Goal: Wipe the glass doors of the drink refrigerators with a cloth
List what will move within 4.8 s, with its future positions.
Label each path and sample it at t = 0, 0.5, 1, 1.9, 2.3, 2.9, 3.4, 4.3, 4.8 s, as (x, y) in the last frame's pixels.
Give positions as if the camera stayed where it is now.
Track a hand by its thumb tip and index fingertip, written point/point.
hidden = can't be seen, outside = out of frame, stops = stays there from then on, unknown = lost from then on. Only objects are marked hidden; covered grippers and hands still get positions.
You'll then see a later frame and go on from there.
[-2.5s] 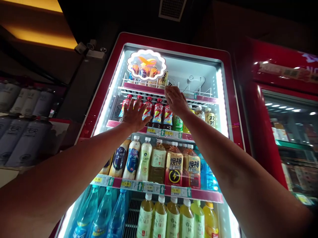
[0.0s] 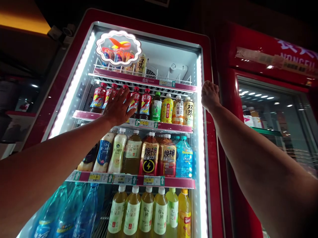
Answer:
small brown cloth: hidden (198, 92) (198, 92) (178, 88) (166, 86) (144, 83) (141, 79) (109, 75) (97, 76)
left hand: (135, 109)/(135, 95) (136, 109)/(136, 95) (135, 109)/(136, 95) (132, 103)/(132, 91) (118, 96)/(117, 83) (109, 93)/(115, 86) (96, 89)/(98, 78) (81, 87)/(92, 79) (76, 92)/(75, 77)

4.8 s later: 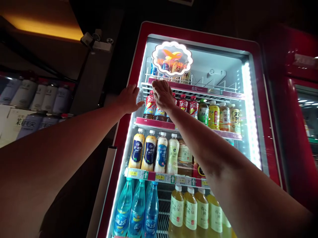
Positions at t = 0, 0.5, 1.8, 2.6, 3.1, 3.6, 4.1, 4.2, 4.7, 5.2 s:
small brown cloth: (160, 87) (151, 86) (155, 90) (178, 94) (189, 97) (205, 99) (224, 100) (223, 100) (234, 105) (249, 108)
left hand: (144, 102)/(140, 88) (140, 105)/(138, 91) (136, 108)/(133, 85) (163, 110)/(164, 94) (171, 111)/(170, 97) (174, 111)/(171, 97) (174, 109)/(170, 99) (177, 108)/(170, 98) (198, 114)/(194, 101) (199, 113)/(191, 102)
right hand: (155, 91)/(152, 80) (144, 90)/(142, 80) (145, 98)/(141, 86) (171, 102)/(168, 90) (185, 105)/(182, 92) (201, 106)/(197, 95) (215, 108)/(213, 96) (216, 108)/(216, 96) (228, 112)/(229, 99) (244, 113)/(242, 101)

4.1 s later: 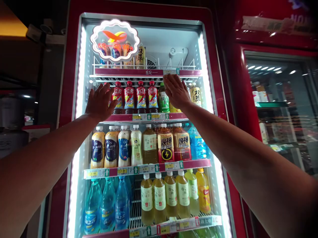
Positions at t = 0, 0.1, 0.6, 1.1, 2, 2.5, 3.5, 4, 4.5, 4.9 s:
small brown cloth: (170, 80) (170, 80) (183, 84) (199, 85) (216, 87) (211, 94) (205, 89) (187, 91) (167, 93) (158, 93)
left hand: (117, 100)/(114, 89) (119, 99)/(115, 89) (144, 101)/(140, 87) (144, 99)/(139, 89) (149, 100)/(141, 89) (147, 103)/(141, 91) (143, 106)/(137, 90) (144, 108)/(143, 91) (142, 107)/(139, 96) (133, 111)/(137, 101)
right hand: (164, 91)/(161, 78) (165, 91)/(163, 77) (179, 92)/(177, 78) (195, 91)/(192, 79) (210, 93)/(208, 82) (208, 99)/(204, 87) (197, 92)/(195, 81) (183, 95)/(181, 83) (163, 99)/(161, 88) (155, 98)/(152, 88)

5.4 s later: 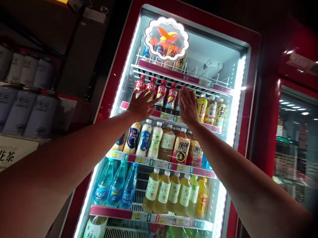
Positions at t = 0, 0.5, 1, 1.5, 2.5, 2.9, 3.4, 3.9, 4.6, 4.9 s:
small brown cloth: (187, 96) (178, 91) (155, 91) (147, 87) (123, 80) (114, 85) (112, 92) (135, 91) (149, 103) (159, 105)
left hand: (154, 108)/(160, 99) (149, 104)/(153, 96) (139, 98)/(142, 89) (128, 96)/(131, 85) (113, 92)/(111, 71) (108, 100)/(108, 71) (107, 105)/(106, 72) (117, 103)/(122, 87) (132, 106)/(127, 93) (138, 107)/(133, 92)
right hand: (179, 101)/(178, 90) (169, 97)/(169, 84) (152, 97)/(150, 83) (140, 94)/(138, 81) (114, 87)/(113, 74) (112, 92)/(106, 81) (111, 101)/(104, 91) (127, 102)/(124, 89) (145, 112)/(141, 98) (154, 113)/(152, 100)

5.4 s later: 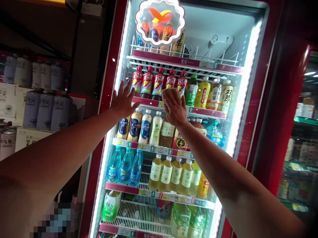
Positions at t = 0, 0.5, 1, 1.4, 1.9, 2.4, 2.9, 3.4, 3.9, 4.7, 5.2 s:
small brown cloth: (170, 95) (189, 98) (201, 100) (213, 100) (228, 104) (249, 108) (253, 108) (252, 116) (248, 118) (231, 112) (220, 108)
left hand: (141, 102)/(137, 87) (149, 105)/(146, 91) (158, 107)/(151, 89) (168, 107)/(162, 93) (177, 108)/(173, 96) (178, 110)/(171, 96) (198, 112)/(195, 94) (197, 115)/(197, 98) (198, 115)/(197, 99) (194, 116)/(198, 103) (193, 118)/(198, 102)
right hand: (164, 104)/(161, 92) (181, 106)/(180, 93) (194, 107)/(193, 95) (205, 108)/(205, 95) (221, 110)/(222, 97) (237, 114)/(238, 101) (244, 114)/(246, 101) (243, 121)/(246, 107) (239, 122)/(239, 109) (222, 118)/(222, 105) (210, 114)/(211, 101)

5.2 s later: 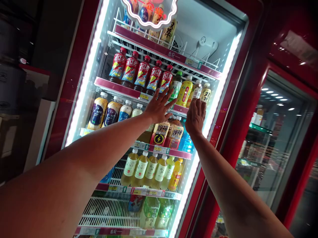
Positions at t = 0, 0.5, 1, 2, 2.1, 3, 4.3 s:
small brown cloth: (197, 106) (181, 104) (166, 102) (147, 90) (136, 91) (110, 86) (81, 79)
left hand: (172, 114)/(178, 99) (161, 114)/(166, 99) (139, 107)/(145, 93) (119, 103)/(125, 87) (118, 103)/(124, 87) (89, 90)/(100, 78) (71, 100)/(77, 61)
right hand: (188, 112)/(190, 99) (175, 111)/(178, 97) (162, 110)/(160, 96) (139, 99)/(137, 84) (132, 100)/(130, 84) (105, 97)/(100, 81) (75, 89)/(65, 76)

